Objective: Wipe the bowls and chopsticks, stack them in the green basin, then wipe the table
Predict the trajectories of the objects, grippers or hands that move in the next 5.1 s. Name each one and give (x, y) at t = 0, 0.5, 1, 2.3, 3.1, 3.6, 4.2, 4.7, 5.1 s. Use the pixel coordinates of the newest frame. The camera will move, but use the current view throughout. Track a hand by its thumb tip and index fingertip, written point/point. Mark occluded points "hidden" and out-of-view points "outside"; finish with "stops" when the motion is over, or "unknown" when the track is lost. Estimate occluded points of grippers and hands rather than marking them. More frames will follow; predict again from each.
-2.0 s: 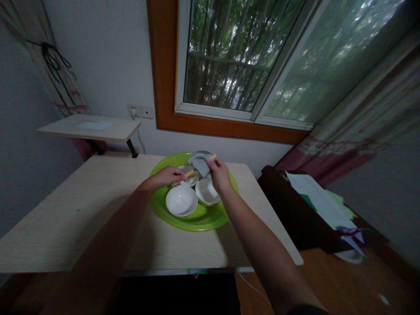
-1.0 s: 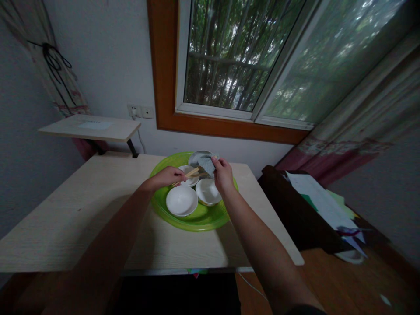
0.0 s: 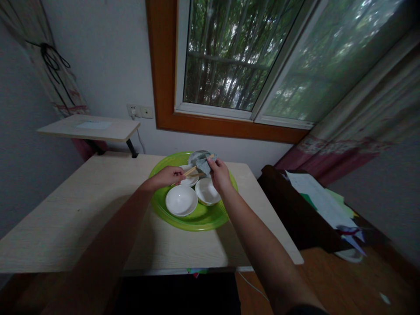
grey-blue wiping cloth: (203, 164) (205, 166) (206, 167) (205, 167) (215, 163) (214, 163) (204, 165) (195, 169) (194, 170)
left hand: (187, 178)/(184, 181) (185, 176)/(180, 178) (186, 172)/(187, 177) (186, 171)/(184, 179) (186, 172)/(183, 179) (186, 172)/(183, 179) (184, 170)/(182, 175) (186, 175)/(184, 177) (187, 177)/(183, 180)
right hand: (208, 158)/(208, 158) (203, 162)/(203, 158) (201, 164)/(201, 161) (208, 159)/(206, 160) (215, 157)/(213, 159) (214, 157)/(214, 158) (204, 164)/(207, 167) (200, 164)/(200, 171) (196, 171)/(198, 177)

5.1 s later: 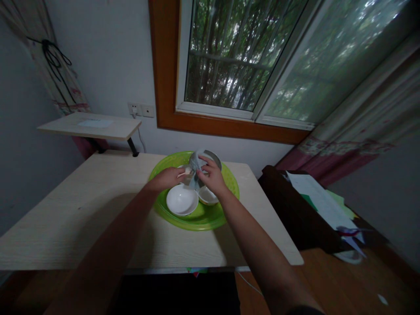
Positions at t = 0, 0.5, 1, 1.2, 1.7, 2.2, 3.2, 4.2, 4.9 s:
grey-blue wiping cloth: (195, 170) (199, 172) (195, 179) (195, 179) (197, 179) (197, 179) (197, 179) (192, 182) (192, 182)
pair of wooden chopsticks: (191, 171) (191, 172) (191, 174) (190, 173) (188, 166) (187, 165) (181, 163) (189, 171) (185, 167)
left hand: (187, 176)/(184, 179) (187, 175)/(183, 179) (188, 176)/(184, 179) (187, 174)/(186, 177) (179, 163)/(177, 163) (181, 163)/(177, 163) (167, 155)/(167, 158) (184, 168)/(184, 170) (176, 159)/(174, 161)
right hand: (197, 171)/(199, 176) (203, 169)/(200, 162) (193, 175)/(189, 171) (193, 175)/(191, 171) (198, 171)/(196, 167) (197, 171)/(195, 167) (198, 169)/(197, 166) (192, 174)/(189, 171) (194, 173)/(192, 170)

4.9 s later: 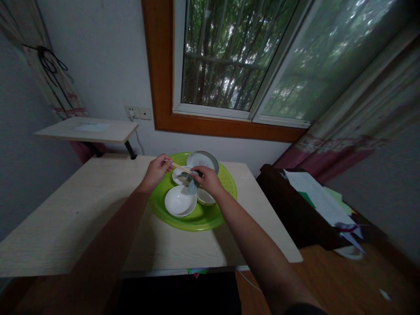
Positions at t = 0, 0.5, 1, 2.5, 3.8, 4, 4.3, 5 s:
grey-blue wiping cloth: (190, 183) (188, 184) (192, 181) (194, 168) (203, 165) (201, 166) (199, 172) (197, 174)
pair of wooden chopsticks: (182, 168) (186, 173) (174, 164) (175, 161) (180, 161) stops
left hand: (173, 161)/(172, 163) (179, 167)/(178, 168) (158, 154)/(156, 157) (155, 155)/(153, 157) (167, 158)/(162, 158) stops
right hand: (192, 174)/(190, 172) (189, 175)/(187, 173) (193, 172)/(193, 169) (197, 167)/(197, 162) (209, 161)/(210, 158) (205, 164)/(204, 159) (198, 166)/(197, 166) (201, 169)/(200, 165)

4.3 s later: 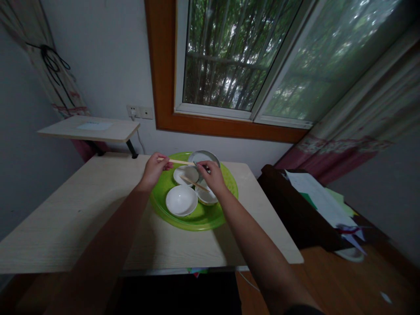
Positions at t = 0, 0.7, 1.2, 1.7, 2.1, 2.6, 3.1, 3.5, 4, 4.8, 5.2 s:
grey-blue wiping cloth: (199, 171) (198, 173) (204, 167) (200, 174) (199, 176) (197, 181) stops
pair of wooden chopsticks: (180, 162) (181, 163) (180, 160) (180, 163) (181, 164) (185, 169) (185, 170) (185, 169) (185, 168) (185, 170) (194, 162)
left hand: (170, 158)/(166, 158) (169, 159)/(165, 159) (167, 158)/(163, 157) (171, 159)/(167, 159) (173, 160)/(169, 160) (180, 165)/(176, 164) (181, 165)/(177, 155) (181, 165)/(176, 153) (177, 163)/(173, 160) (180, 165)/(176, 162) (181, 165)/(178, 162)
right hand: (199, 166)/(198, 166) (202, 168)/(201, 164) (208, 163)/(209, 162) (199, 169)/(196, 165) (197, 170)/(194, 167) (193, 174)/(190, 172) (192, 173)/(190, 173) (193, 172)/(191, 173) (196, 169)/(193, 169) (191, 176)/(190, 173) (195, 170)/(196, 170)

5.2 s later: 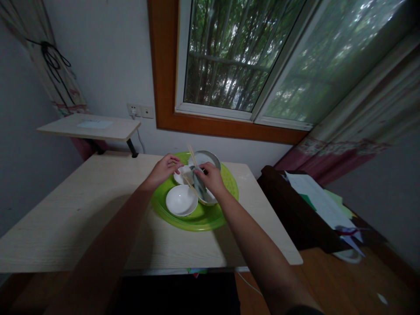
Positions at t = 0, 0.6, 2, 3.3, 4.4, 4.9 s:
grey-blue wiping cloth: (199, 180) (191, 168) (192, 177) hidden (208, 170) (207, 170)
pair of wooden chopsticks: (195, 162) (207, 164) (207, 164) (196, 165) stops
left hand: (182, 165)/(179, 162) (184, 169)/(186, 162) (186, 172)/(186, 176) (186, 174)/(182, 180) (187, 172)/(187, 176) (186, 170)/(186, 174)

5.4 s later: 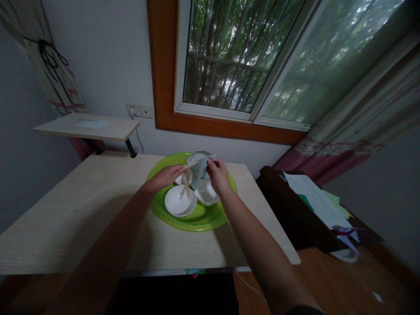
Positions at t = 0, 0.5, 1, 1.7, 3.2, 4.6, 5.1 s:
left hand: (185, 169)/(187, 173) (184, 170)/(185, 176) (185, 171)/(181, 177) stops

